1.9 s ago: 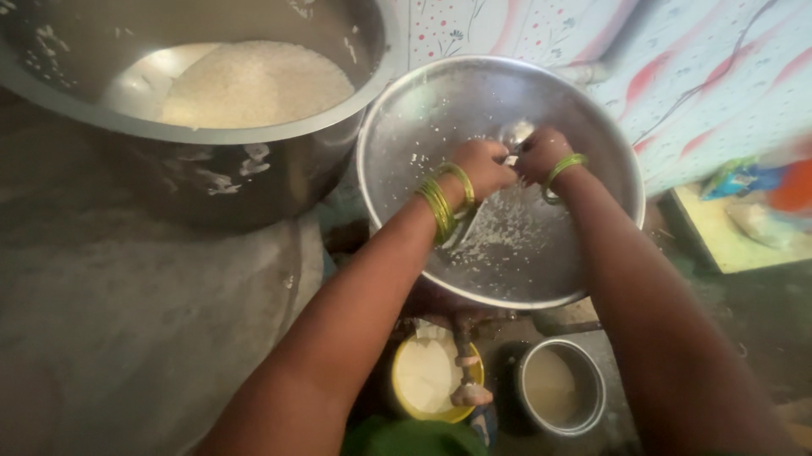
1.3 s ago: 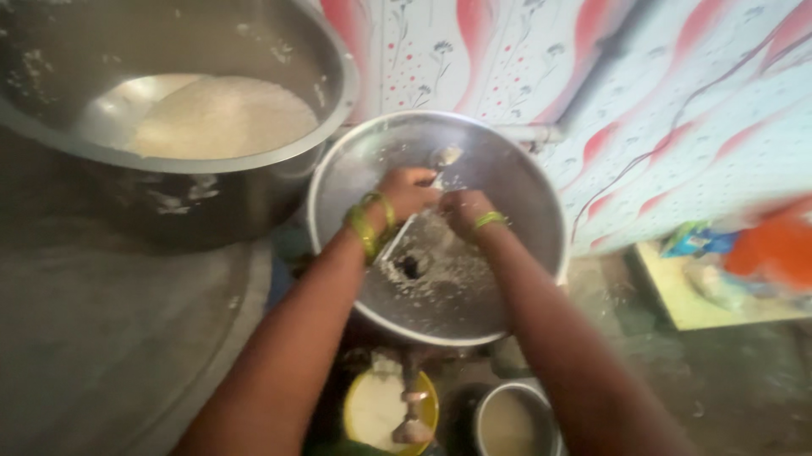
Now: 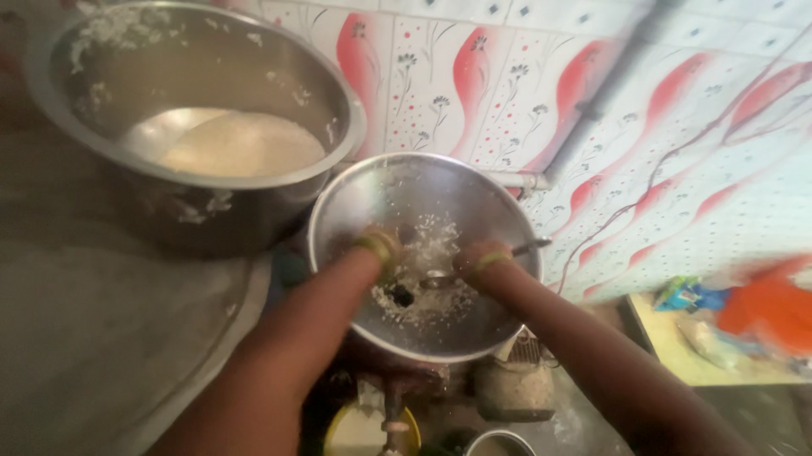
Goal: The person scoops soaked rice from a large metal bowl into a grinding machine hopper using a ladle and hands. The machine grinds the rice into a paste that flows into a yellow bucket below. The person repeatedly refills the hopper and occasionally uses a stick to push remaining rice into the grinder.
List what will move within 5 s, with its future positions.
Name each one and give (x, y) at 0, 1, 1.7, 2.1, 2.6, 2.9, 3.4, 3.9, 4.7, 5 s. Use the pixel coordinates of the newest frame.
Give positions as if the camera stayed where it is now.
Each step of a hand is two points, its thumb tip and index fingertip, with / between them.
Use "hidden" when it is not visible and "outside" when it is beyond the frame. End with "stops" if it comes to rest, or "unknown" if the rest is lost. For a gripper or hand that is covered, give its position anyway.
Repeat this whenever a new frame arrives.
long-handled steel ladle: (485, 262) (496, 252) (282, 79) (313, 114) (261, 162) (278, 127) (450, 218) (399, 261) stops
left hand: (399, 235)/(399, 219) (397, 258)/(401, 237) (385, 199)/(343, 189) (383, 200)/(339, 178) (376, 200)/(330, 171) (369, 204)/(327, 169) (418, 199)/(433, 210) (421, 224)/(424, 237) stops
right hand: (468, 272)/(464, 270) (479, 252)/(474, 245) (282, 99)/(266, 92) (303, 147)/(300, 149) (253, 169)/(243, 184) (297, 125)/(283, 134) (444, 223)/(435, 222) (417, 204)/(419, 187) (444, 207)/(446, 195) (446, 208)/(445, 194)

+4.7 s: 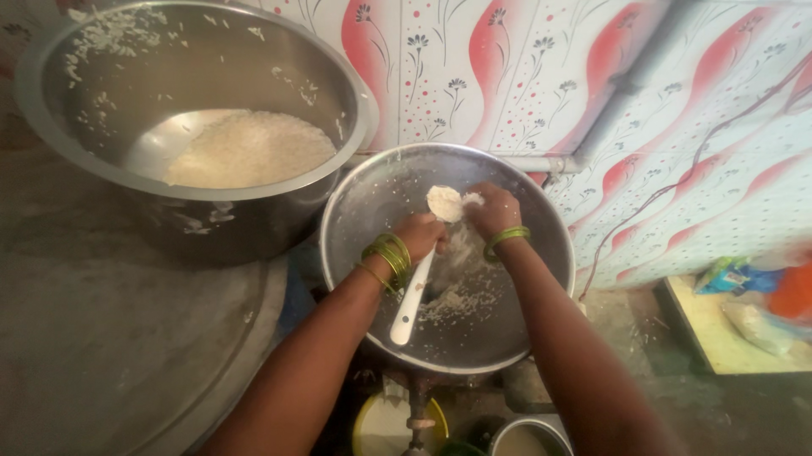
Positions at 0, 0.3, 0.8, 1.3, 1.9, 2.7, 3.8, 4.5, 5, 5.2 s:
left hand: (441, 226)/(442, 240) (441, 226)/(442, 237) (441, 227)/(440, 237) (440, 225)/(441, 239) (443, 233)/(439, 244) (435, 229)/(430, 242) (447, 250)/(438, 261) (437, 229)/(427, 239) (428, 223)/(422, 234) (424, 218)/(420, 227)
right hand: (469, 205)/(471, 191) (471, 206)/(470, 191) (469, 206)/(469, 193) (460, 210)/(458, 192) (441, 220)/(438, 222) (466, 235)/(463, 224) (443, 230)/(446, 222) (466, 233)/(462, 232) (461, 239)/(459, 234) (444, 236)/(442, 243)

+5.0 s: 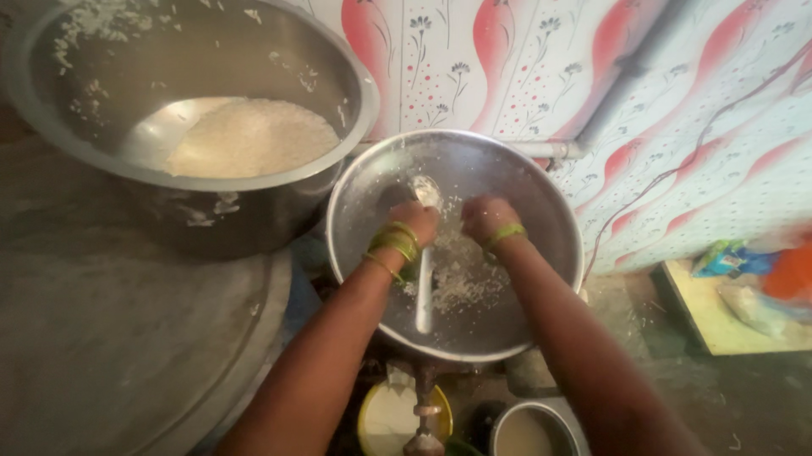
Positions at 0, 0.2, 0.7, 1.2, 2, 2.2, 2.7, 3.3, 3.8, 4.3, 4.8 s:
long-handled steel ladle: (425, 253) (437, 240) (500, 227) (387, 63) (303, 145) (286, 171) (253, 140) (495, 189) (434, 247) stops
left hand: (430, 208)/(424, 221) (426, 204)/(422, 213) (403, 209)/(399, 207) (400, 197)/(398, 182) (404, 181)/(387, 147) (397, 176)/(390, 155) (384, 171)/(370, 144) (446, 174)/(459, 179) (449, 205)/(458, 214) (454, 211)/(456, 220) (451, 205)/(455, 216)
right hand: (464, 224)/(461, 220) (447, 221)/(445, 229) (484, 229)/(480, 230) (398, 67)/(404, 73) (299, 155)/(298, 164) (272, 183)/(268, 198) (269, 134)/(257, 147) (477, 190)/(469, 190) (459, 180)/(466, 174) (475, 181)/(478, 164) (485, 195)/(485, 184)

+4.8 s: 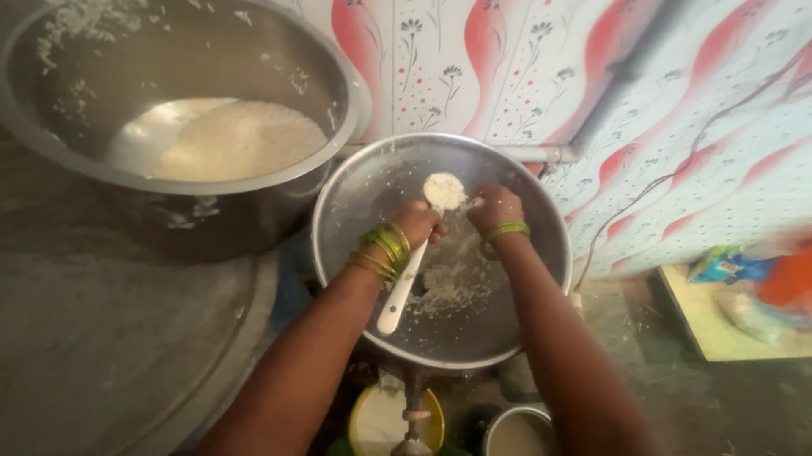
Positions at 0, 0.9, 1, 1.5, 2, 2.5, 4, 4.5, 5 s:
left hand: (438, 215)/(442, 226) (439, 214)/(443, 227) (439, 215)/(443, 229) (440, 218)/(443, 229) (448, 229)/(449, 237) (447, 236)/(442, 233) (437, 223)/(432, 229) (444, 233)/(435, 226) (448, 241)/(446, 222)
right hand: (473, 205)/(474, 194) (475, 205)/(474, 204) (474, 204)/(474, 205) (470, 200)/(470, 198) (449, 199)/(450, 186) (452, 213)/(447, 214) (466, 221)/(467, 226) (462, 214)/(449, 199) (444, 227)/(442, 209)

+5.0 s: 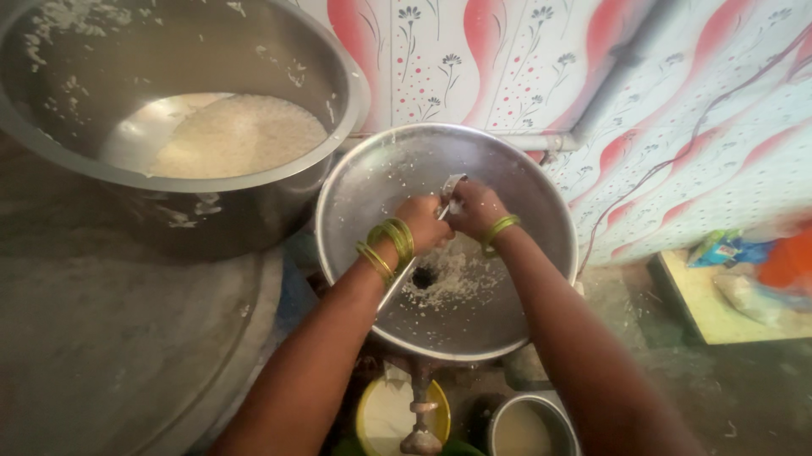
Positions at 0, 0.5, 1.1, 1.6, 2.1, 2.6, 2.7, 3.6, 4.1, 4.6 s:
long-handled steel ladle: (417, 247) (413, 248) (434, 219) (501, 256) (519, 230) (274, 78) (271, 93) (244, 153) (304, 123) (468, 214)
left hand: (451, 233)/(448, 214) (434, 214)/(425, 204) (430, 200)/(428, 192) (417, 224)/(412, 225) (410, 230)/(413, 223) (422, 181)/(426, 169) (413, 167)/(418, 156) (409, 159)/(400, 135) (415, 182)/(418, 159) (458, 177)/(462, 190)
right hand: (446, 219)/(443, 201) (467, 216)/(458, 216) (441, 225)/(432, 220) (483, 260)/(483, 257) (506, 225)/(508, 225) (270, 90)/(284, 84) (266, 104)/(277, 94) (268, 147)/(251, 151) (338, 123)/(322, 130) (471, 223)/(458, 217)

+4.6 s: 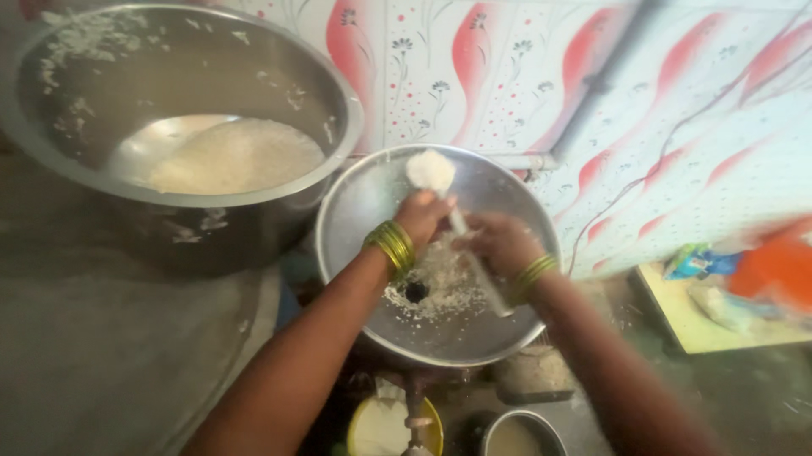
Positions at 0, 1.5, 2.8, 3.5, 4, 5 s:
long-handled steel ladle: (462, 231) (422, 264) (411, 280) (413, 269) (430, 242) (508, 244)
left hand: (452, 196)/(455, 208) (438, 229)/(432, 244) (440, 255)/(432, 263) (424, 233)/(418, 255) (429, 217)/(424, 220) (402, 199)/(405, 189)
right hand: (465, 239)/(452, 233) (468, 223)/(471, 215) (436, 239)/(441, 235) (466, 225)/(461, 222) (435, 231)/(425, 239) (486, 248)/(477, 251)

